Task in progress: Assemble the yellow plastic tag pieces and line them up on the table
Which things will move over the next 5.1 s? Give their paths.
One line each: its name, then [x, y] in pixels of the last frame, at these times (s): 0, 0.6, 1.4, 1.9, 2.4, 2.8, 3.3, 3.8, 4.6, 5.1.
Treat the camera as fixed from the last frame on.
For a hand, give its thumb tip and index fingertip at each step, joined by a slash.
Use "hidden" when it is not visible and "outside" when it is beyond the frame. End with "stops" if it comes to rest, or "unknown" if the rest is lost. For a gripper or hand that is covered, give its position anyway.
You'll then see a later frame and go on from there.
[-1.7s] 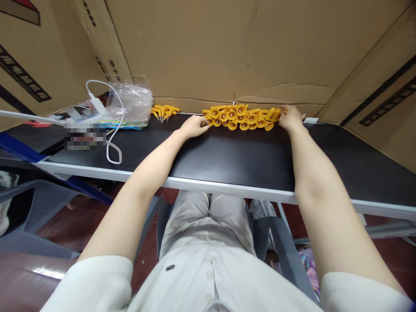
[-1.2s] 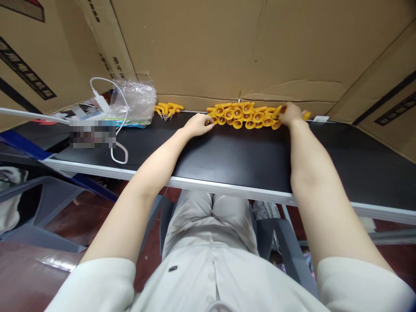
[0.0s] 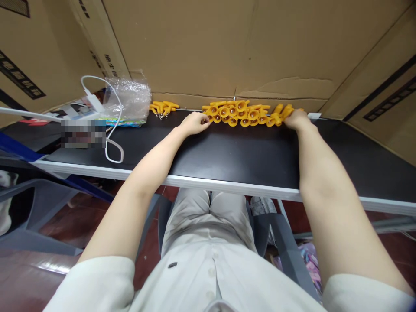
yellow plastic flared sleeve: hidden hidden [281, 125] [269, 128] [267, 128] [266, 128] [266, 129] [265, 129] [238, 124] [235, 124]
yellow T-handle with metal spiral: [170, 107] [170, 107] [170, 107] [170, 107] [170, 107] [170, 107] [171, 109] [185, 119] [207, 127] [204, 123]
left hand: [208, 124]/[208, 126] [208, 124]/[208, 126] [207, 125]/[207, 126] [207, 124]/[207, 126] [186, 120]/[185, 113] [171, 121]/[166, 114] [175, 121]/[177, 117] [180, 122]/[186, 117] [199, 131]/[200, 129] [199, 127]/[199, 126]
right hand: [281, 121]/[285, 119] [273, 124]/[278, 116] [277, 121]/[287, 117] [263, 129]/[270, 130] [262, 128]/[268, 131] [260, 129]/[266, 131] [260, 130]/[266, 131] [259, 131]/[266, 131] [232, 132]/[236, 129] [229, 133]/[237, 130]

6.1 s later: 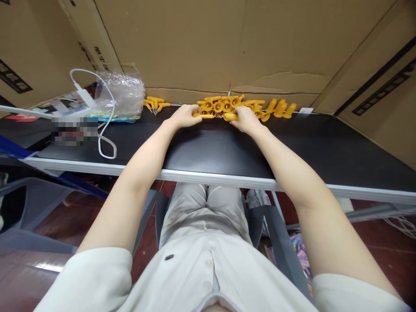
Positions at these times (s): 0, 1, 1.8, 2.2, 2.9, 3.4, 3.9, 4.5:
yellow plastic flared sleeve: [231, 116] [222, 116] [222, 112] stops
right hand: [232, 123]/[229, 118] [217, 122]/[222, 113] [220, 105]/[226, 116] [229, 91]/[222, 115] [223, 114]/[225, 108] [222, 107]/[227, 111] [223, 100]/[226, 113] [223, 111]/[226, 108]

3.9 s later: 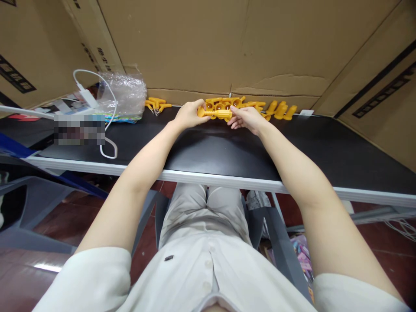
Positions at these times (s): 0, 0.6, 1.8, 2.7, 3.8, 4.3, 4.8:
yellow plastic flared sleeve: [224, 114] [222, 113] [239, 88] [226, 97] [224, 100] stops
yellow T-handle with metal spiral: [204, 113] [203, 112] [217, 83] [221, 92] [222, 95] stops
left hand: [207, 119]/[205, 112] [205, 119]/[203, 112] [203, 106]/[202, 100] [200, 117]/[200, 122] stops
right hand: [224, 102]/[227, 115] [224, 112]/[227, 110] [236, 84]/[242, 86] [228, 101]/[220, 94] [273, 112]/[274, 105] [272, 106]/[276, 105] [271, 111]/[282, 111]

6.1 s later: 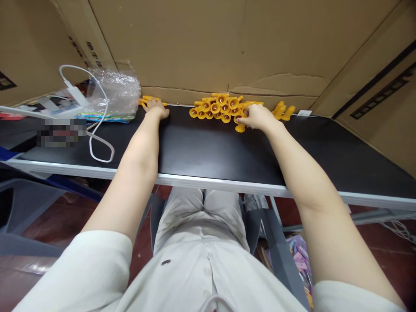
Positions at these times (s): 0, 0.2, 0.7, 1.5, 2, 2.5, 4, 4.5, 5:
yellow plastic flared sleeve: [241, 125] [241, 125] [241, 125] [240, 126] [232, 124] [229, 117] [224, 114] stops
yellow T-handle with metal spiral: [153, 101] [153, 101] [155, 103] [167, 69] [188, 89] [193, 97] [201, 112] stops
left hand: [170, 112]/[159, 103] [169, 113]/[158, 106] [171, 112]/[161, 106] [169, 75]/[167, 70] [201, 85]/[196, 90] [201, 89]/[195, 97] [199, 119]/[204, 109] [198, 122]/[202, 113] [198, 122]/[203, 113]
right hand: [236, 122]/[242, 121] [235, 122]/[241, 121] [236, 123]/[243, 122] [234, 125]/[240, 120] [227, 130]/[233, 124] [227, 123]/[226, 116] [218, 121]/[220, 113] [216, 120]/[221, 111] [218, 100]/[225, 119]

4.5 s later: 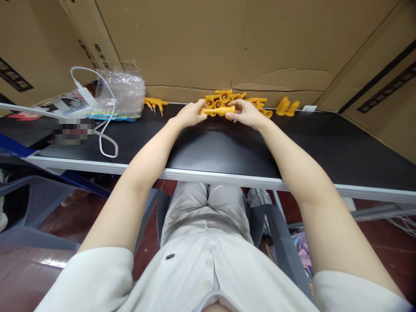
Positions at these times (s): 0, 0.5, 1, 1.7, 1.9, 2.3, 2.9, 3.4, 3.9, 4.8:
right hand: [220, 117]/[224, 108] [222, 97]/[229, 116] [228, 91]/[228, 118] [222, 101]/[230, 113] [224, 96]/[229, 112] [226, 95]/[227, 111] [228, 94]/[226, 110] [222, 102]/[226, 111] [223, 103]/[227, 110] [228, 104]/[229, 110]

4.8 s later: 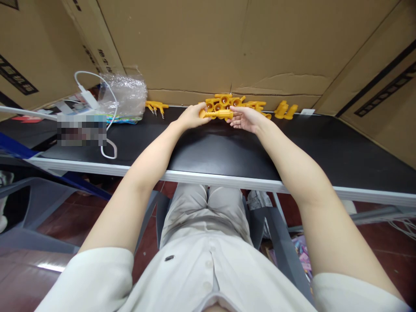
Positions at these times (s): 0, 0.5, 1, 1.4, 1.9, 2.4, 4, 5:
yellow plastic flared sleeve: [224, 114] [244, 94] [260, 75] [248, 95] [246, 101] stops
yellow T-handle with metal spiral: [205, 114] [224, 89] [246, 70] [244, 87] [247, 96] stops
yellow T-handle with metal spiral: [161, 107] [161, 107] [161, 107] [161, 107] [161, 107] [161, 107] [162, 108] [184, 115]
left hand: [208, 120]/[206, 115] [207, 117]/[209, 107] [210, 123]/[208, 127] [210, 123]/[208, 127] [209, 124]/[208, 127] [209, 124]/[208, 127] [175, 120]/[171, 112] [179, 124]/[185, 114]
right hand: [227, 107]/[228, 113] [246, 83]/[244, 93] [238, 71]/[240, 75] [241, 96]/[242, 88] [263, 93]/[266, 88] [275, 115]/[284, 104] [271, 120]/[272, 116] [275, 112]/[280, 103]

